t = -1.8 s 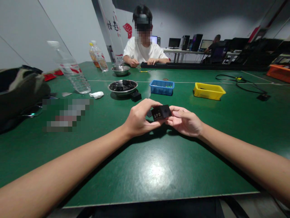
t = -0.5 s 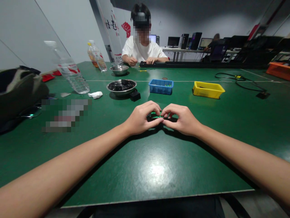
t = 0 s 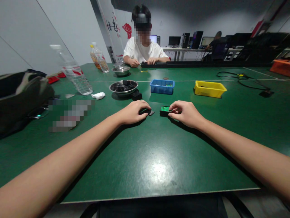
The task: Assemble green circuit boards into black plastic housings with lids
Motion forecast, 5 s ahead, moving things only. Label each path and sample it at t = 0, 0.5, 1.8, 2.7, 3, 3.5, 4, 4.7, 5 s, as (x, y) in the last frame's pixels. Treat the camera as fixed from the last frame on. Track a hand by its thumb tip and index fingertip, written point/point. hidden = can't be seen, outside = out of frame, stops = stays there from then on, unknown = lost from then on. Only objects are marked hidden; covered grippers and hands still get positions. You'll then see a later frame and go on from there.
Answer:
black housing with green circuit board: (165, 111) (163, 118) (163, 118) (163, 118) (163, 118) (163, 118) (161, 122) stops
black plastic lid: (150, 113) (154, 106) (163, 106) (164, 109) (164, 111) (160, 113) (160, 117) stops
left hand: (148, 114)/(151, 112) (152, 105)/(150, 111) (161, 114)/(159, 115) (162, 115)/(168, 104) (162, 116)/(162, 106) (160, 118)/(156, 113) (158, 120)/(156, 116) stops
right hand: (169, 115)/(169, 113) (164, 121)/(165, 114) (163, 117)/(164, 111) (168, 112)/(169, 110) (169, 109)/(165, 109) (164, 118)/(163, 112) (164, 120)/(163, 116) (165, 120)/(162, 117) (165, 122)/(162, 119)

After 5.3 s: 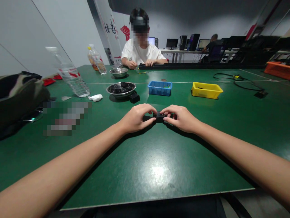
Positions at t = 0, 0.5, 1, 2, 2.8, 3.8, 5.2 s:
black housing with green circuit board: (159, 119) (151, 104) (140, 100) stops
black plastic lid: (159, 115) (152, 101) (140, 97) stops
metal bowl of black housings: (121, 90) (121, 90) (121, 90) (119, 84) (165, 110) (121, 85) (120, 90)
empty black housing: hidden hidden hidden hidden hidden (176, 103) (161, 113)
left hand: (155, 118)/(157, 115) (149, 114)/(153, 103) (142, 109)/(141, 98) (117, 94)/(115, 93) (145, 114)/(150, 114) (116, 95)/(116, 92) (160, 119)/(159, 109)
right hand: (164, 119)/(159, 116) (165, 116)/(162, 111) (166, 116)/(163, 112) (167, 115)/(165, 113) (174, 114)/(170, 113) (176, 108)/(171, 99) (163, 121)/(161, 109)

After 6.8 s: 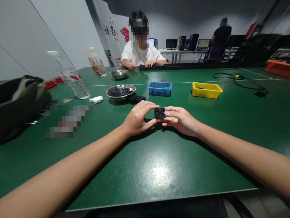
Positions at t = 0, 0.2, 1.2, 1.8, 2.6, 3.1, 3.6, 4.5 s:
empty black housing: (159, 113) (160, 113) (159, 114) (157, 114) (148, 109) (141, 113) (137, 113) (137, 113)
blue plastic basket: (159, 89) (159, 89) (159, 89) (159, 89) (159, 89) (159, 89) (163, 91) (165, 103)
left hand: (159, 118)/(160, 109) (159, 118)/(160, 109) (159, 119)/(160, 109) (158, 118)/(158, 110) (151, 115)/(151, 105) (146, 117)/(150, 109) (147, 117)/(150, 110) (158, 115)/(159, 112)
right hand: (163, 114)/(163, 112) (163, 113)/(162, 112) (163, 113)/(163, 114) (164, 115)/(163, 114) (165, 116)/(164, 115) (170, 104)/(168, 93) (172, 100)/(172, 99) (181, 114)/(181, 116)

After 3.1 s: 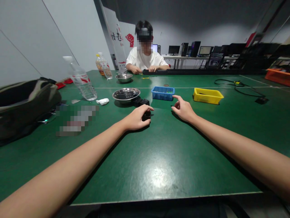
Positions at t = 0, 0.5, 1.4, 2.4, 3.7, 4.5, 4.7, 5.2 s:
blue plastic basket: (163, 93) (166, 95) (169, 107) (167, 107) (165, 108) (170, 96) (167, 94) (167, 93)
green circuit board: hidden hidden hidden hidden (169, 111) (168, 125) (168, 125) (164, 125)
left hand: (150, 120)/(153, 112) (151, 119)/(153, 113) (162, 118)/(162, 115) (157, 115)/(157, 115) (166, 115)/(166, 109) (169, 121)/(165, 125) (168, 122)/(163, 127) (162, 120)/(156, 129)
right hand: (172, 108)/(171, 97) (174, 104)/(174, 103) (183, 118)/(183, 119) (180, 119)/(179, 120) (177, 120)/(177, 121) (178, 101)/(181, 101) (175, 97)/(176, 97) (183, 100)/(183, 94)

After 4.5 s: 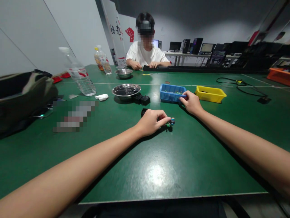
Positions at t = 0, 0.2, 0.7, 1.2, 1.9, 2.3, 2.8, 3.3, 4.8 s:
green circuit board: (170, 122) (170, 123) (165, 122) (163, 122) (160, 115) hidden hidden hidden hidden
yellow plastic basket: (211, 94) (211, 94) (211, 94) (211, 94) (199, 87) (181, 98) (177, 101) (172, 103) (200, 90)
left hand: (171, 119)/(167, 123) (170, 119)/(164, 125) (163, 118)/(157, 126) (167, 127)/(166, 118) (163, 117)/(163, 111) (168, 119)/(171, 110) (168, 116)/(169, 113) (168, 115)/(166, 114) (162, 106)/(159, 109)
right hand: (180, 98)/(183, 98) (177, 95)/(178, 94) (185, 97)/(185, 92) (207, 99)/(212, 95) (197, 99)/(200, 96) (185, 111)/(185, 109) (182, 113)/(180, 113) (176, 115)/(175, 116) (197, 99)/(201, 95)

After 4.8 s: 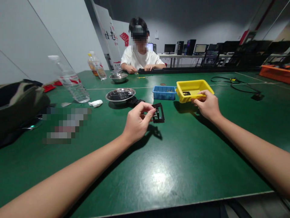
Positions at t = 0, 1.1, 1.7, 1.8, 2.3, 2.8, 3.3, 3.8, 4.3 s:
yellow plastic basket: (194, 91) (203, 96) stops
black plastic lid: (158, 113) (165, 120) (166, 118) (166, 117) (163, 115) (163, 117) (164, 117) (166, 122) (168, 115)
left hand: (156, 110)/(153, 113) (163, 119)/(161, 121) (166, 122)/(164, 118) (166, 122)/(164, 118) (160, 115)/(158, 110) (161, 116)/(160, 112) (161, 116)/(160, 117) (160, 121)/(164, 122) (161, 120)/(163, 116)
right hand: (191, 100)/(196, 96) (161, 125)/(158, 117) (166, 117)/(165, 114) (166, 118)/(164, 112) (165, 119)/(165, 110) (164, 119)/(163, 114) (165, 120)/(165, 120) (168, 116)/(166, 114) (169, 117)/(169, 108)

